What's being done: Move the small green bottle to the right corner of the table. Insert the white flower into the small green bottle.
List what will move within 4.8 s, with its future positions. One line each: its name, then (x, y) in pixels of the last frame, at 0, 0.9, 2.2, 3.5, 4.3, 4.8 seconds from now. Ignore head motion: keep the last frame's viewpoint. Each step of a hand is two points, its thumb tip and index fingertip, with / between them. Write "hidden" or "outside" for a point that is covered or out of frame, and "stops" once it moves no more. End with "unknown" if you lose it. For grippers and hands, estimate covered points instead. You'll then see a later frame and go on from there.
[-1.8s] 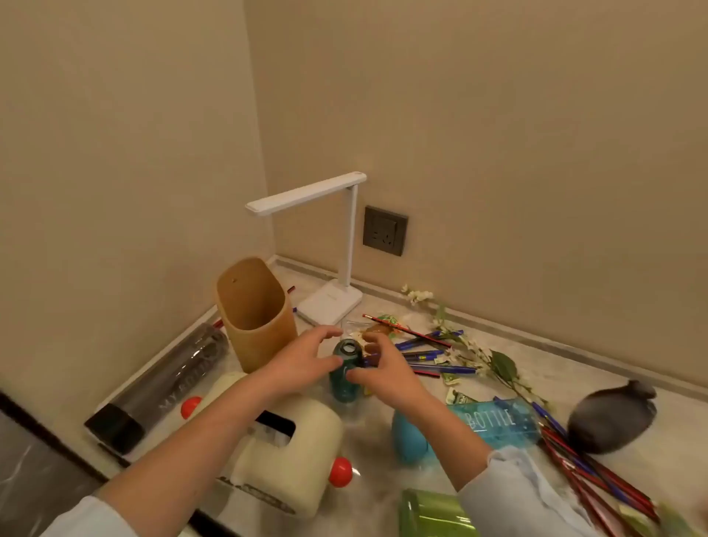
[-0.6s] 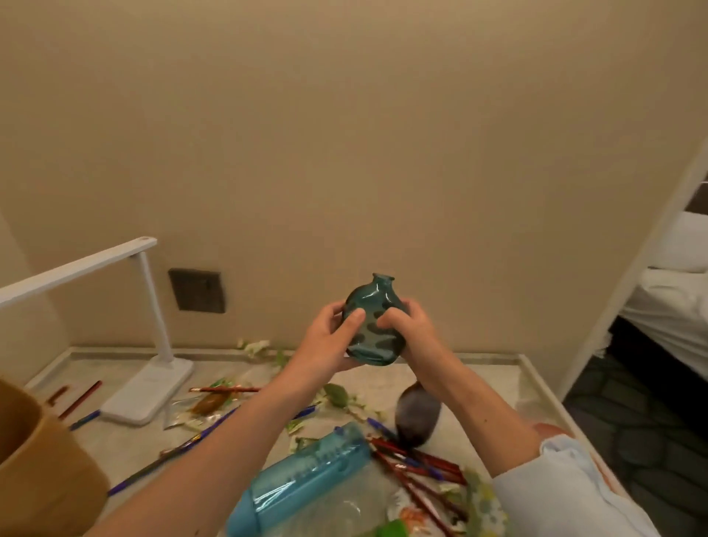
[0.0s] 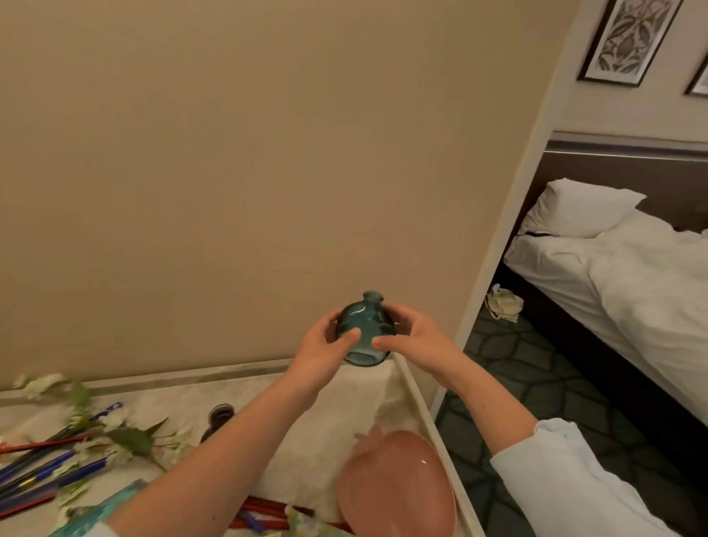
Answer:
small teal-green glass bottle: (366, 331) (379, 353) stops
white flower stem: (57, 427) (57, 427) (57, 427) (73, 381) (144, 259) (369, 245)
left hand: (357, 329)/(353, 311) (372, 357)/(362, 341) (145, 354)/(153, 330) (51, 415)/(46, 408) (177, 285)/(191, 280) (364, 281)/(376, 279)
right hand: (371, 341)/(373, 302) (389, 366)/(385, 337) (205, 333)/(220, 288) (90, 396)/(84, 379) (180, 270)/(194, 243) (376, 263)/(375, 244)

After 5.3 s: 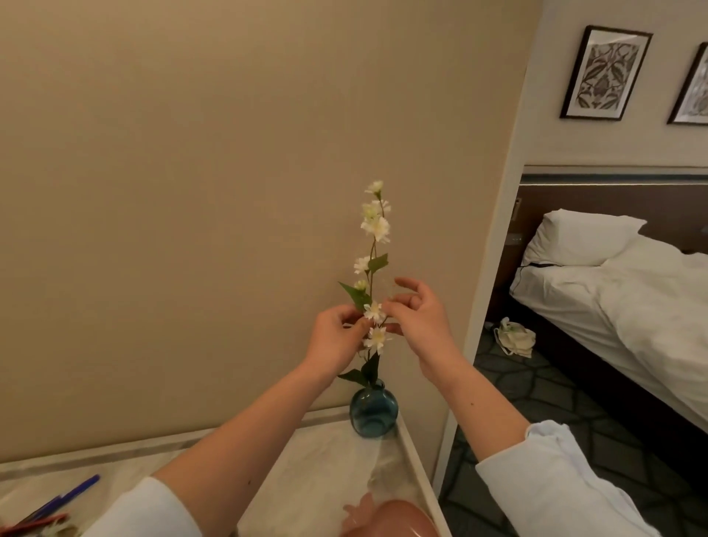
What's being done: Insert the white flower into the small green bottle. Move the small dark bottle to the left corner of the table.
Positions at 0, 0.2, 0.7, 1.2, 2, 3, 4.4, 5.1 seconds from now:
white flower stem: (372, 283) (370, 280) (381, 284) (387, 312) (385, 332) (396, 336) stops
small dark glass bottle: (213, 526) (213, 526) (213, 526) (213, 526) (213, 526) (213, 526) outside outside
left hand: (373, 315)/(378, 314) (373, 309)/(379, 306) (383, 315)/(389, 313) (385, 336)/(391, 332) (371, 361)/(376, 352) (179, 446)/(193, 422) outside outside
right hand: (384, 304)/(393, 278) (382, 300)/(393, 274) (389, 309)/(397, 292) (390, 334)/(396, 320) (386, 358)/(399, 342) (221, 482)/(230, 437) outside outside

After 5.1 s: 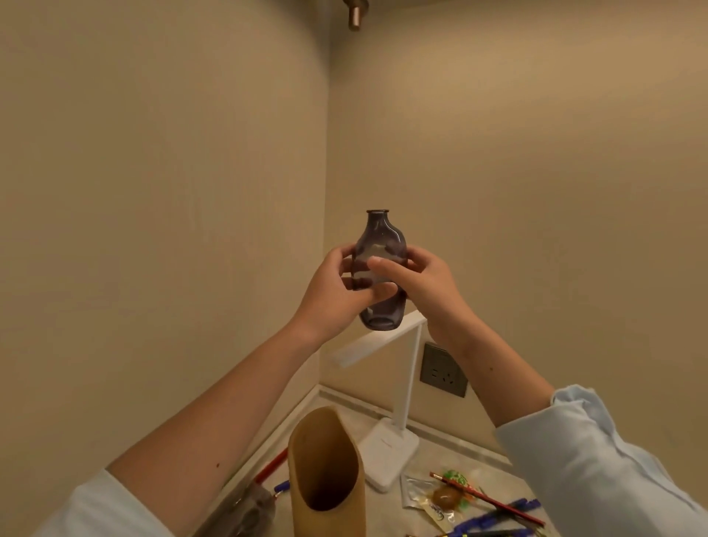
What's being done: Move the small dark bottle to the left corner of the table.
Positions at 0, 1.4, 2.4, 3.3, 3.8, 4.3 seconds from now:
small dark glass bottle: (381, 271) (503, 447) stops
white desk lamp: (407, 376) (407, 376) (416, 376) (421, 347) (551, 346) outside
left hand: (393, 286)/(365, 247) (494, 459)/(485, 422) (389, 345)/(385, 317) (424, 303)/(440, 293) (655, 215)/(685, 221) outside
right hand: (371, 264)/(374, 253) (495, 456)/(503, 429) (413, 359)/(423, 337) (427, 333)/(421, 334) (562, 304)/(547, 302) outside

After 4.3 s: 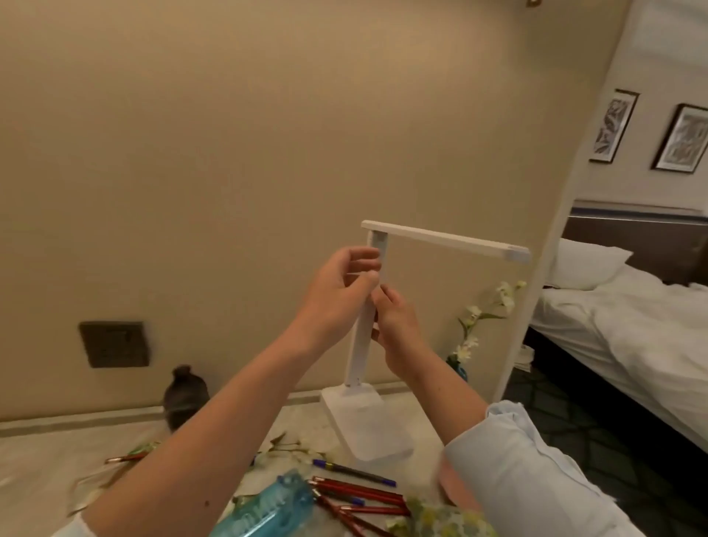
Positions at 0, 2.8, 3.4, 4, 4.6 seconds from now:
white desk lamp: (366, 312) (421, 339) (419, 347) (419, 347) hidden
left hand: (374, 273)/(381, 253) (413, 412)/(406, 394) (318, 399)/(319, 382) (157, 421)/(158, 394) (158, 402)/(161, 390)
right hand: (370, 286)/(356, 285) (427, 346)/(434, 342) (356, 380)/(353, 366) (187, 400)/(205, 366) (166, 406)/(176, 377)

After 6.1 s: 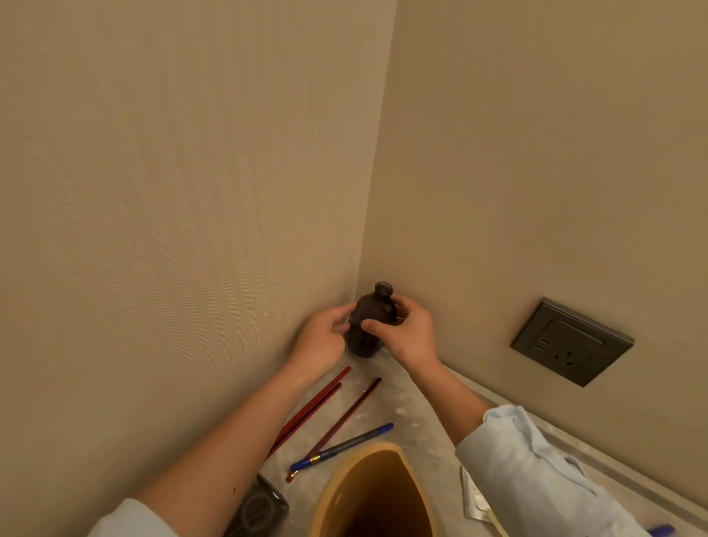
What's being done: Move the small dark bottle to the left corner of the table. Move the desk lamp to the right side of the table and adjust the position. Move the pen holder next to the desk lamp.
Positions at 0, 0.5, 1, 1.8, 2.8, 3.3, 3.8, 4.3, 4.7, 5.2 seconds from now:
bamboo pen holder: (374, 500) (374, 500) (374, 500) outside outside outside outside outside stops
left hand: (334, 345)/(352, 305) (336, 344)/(343, 305) (366, 384)/(369, 345) outside/(522, 532) outside outside outside outside outside outside
right hand: (363, 322)/(383, 295) (353, 328)/(373, 297) (404, 367)/(388, 362) (566, 491)/(527, 473) outside outside outside outside outside outside

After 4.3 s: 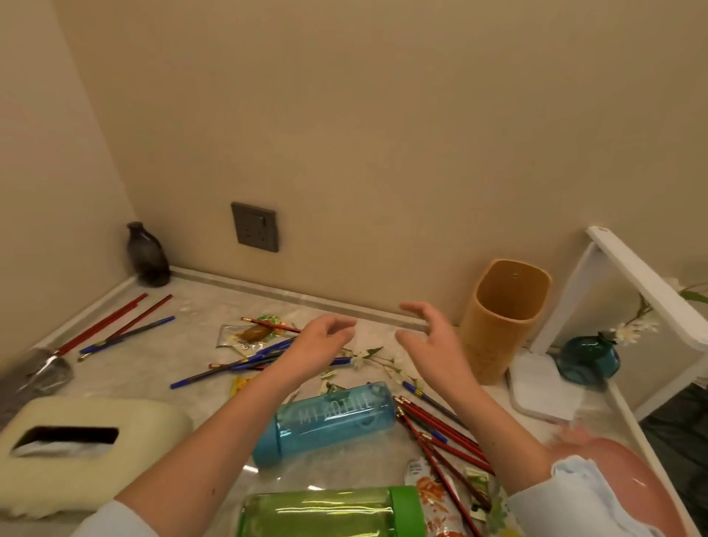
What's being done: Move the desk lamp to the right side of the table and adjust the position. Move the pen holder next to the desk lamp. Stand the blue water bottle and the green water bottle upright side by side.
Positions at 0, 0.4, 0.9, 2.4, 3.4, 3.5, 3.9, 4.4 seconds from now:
blue water bottle: (326, 422) (307, 428) (327, 359) (399, 292) (378, 289) stops
green water bottle: (332, 514) (332, 514) (332, 514) (332, 514) (332, 514) (332, 514) (332, 514) (338, 532)
left hand: (353, 327)/(357, 319) (305, 394)/(319, 379) (332, 331)/(321, 297) (405, 292)/(393, 254) (364, 302)/(338, 269) (361, 322)/(340, 287) (384, 471)/(378, 425) outside/(385, 471)
right hand: (396, 330)/(396, 301) (325, 444)/(316, 382) (335, 391)/(352, 342) (392, 336)/(407, 297) (383, 340)/(408, 308) (387, 352)/(406, 319) (385, 411)/(386, 382) (380, 445)/(377, 421)

